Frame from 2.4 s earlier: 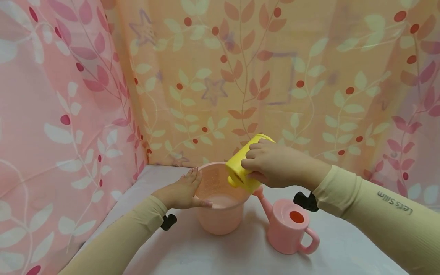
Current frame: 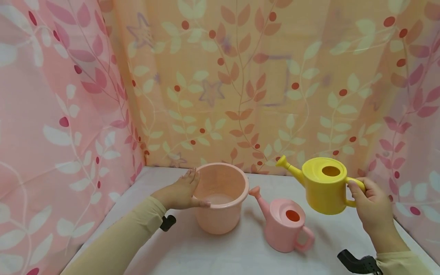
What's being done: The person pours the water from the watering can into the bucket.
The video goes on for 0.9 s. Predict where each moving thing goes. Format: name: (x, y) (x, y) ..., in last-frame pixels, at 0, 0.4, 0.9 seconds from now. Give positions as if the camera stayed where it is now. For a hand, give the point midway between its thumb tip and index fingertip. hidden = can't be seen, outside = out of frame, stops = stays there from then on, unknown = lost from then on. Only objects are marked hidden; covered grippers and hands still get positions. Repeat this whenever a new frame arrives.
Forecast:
yellow watering can: (325, 186) (322, 203) (323, 210)
right hand: (350, 185) (345, 204) (345, 213)

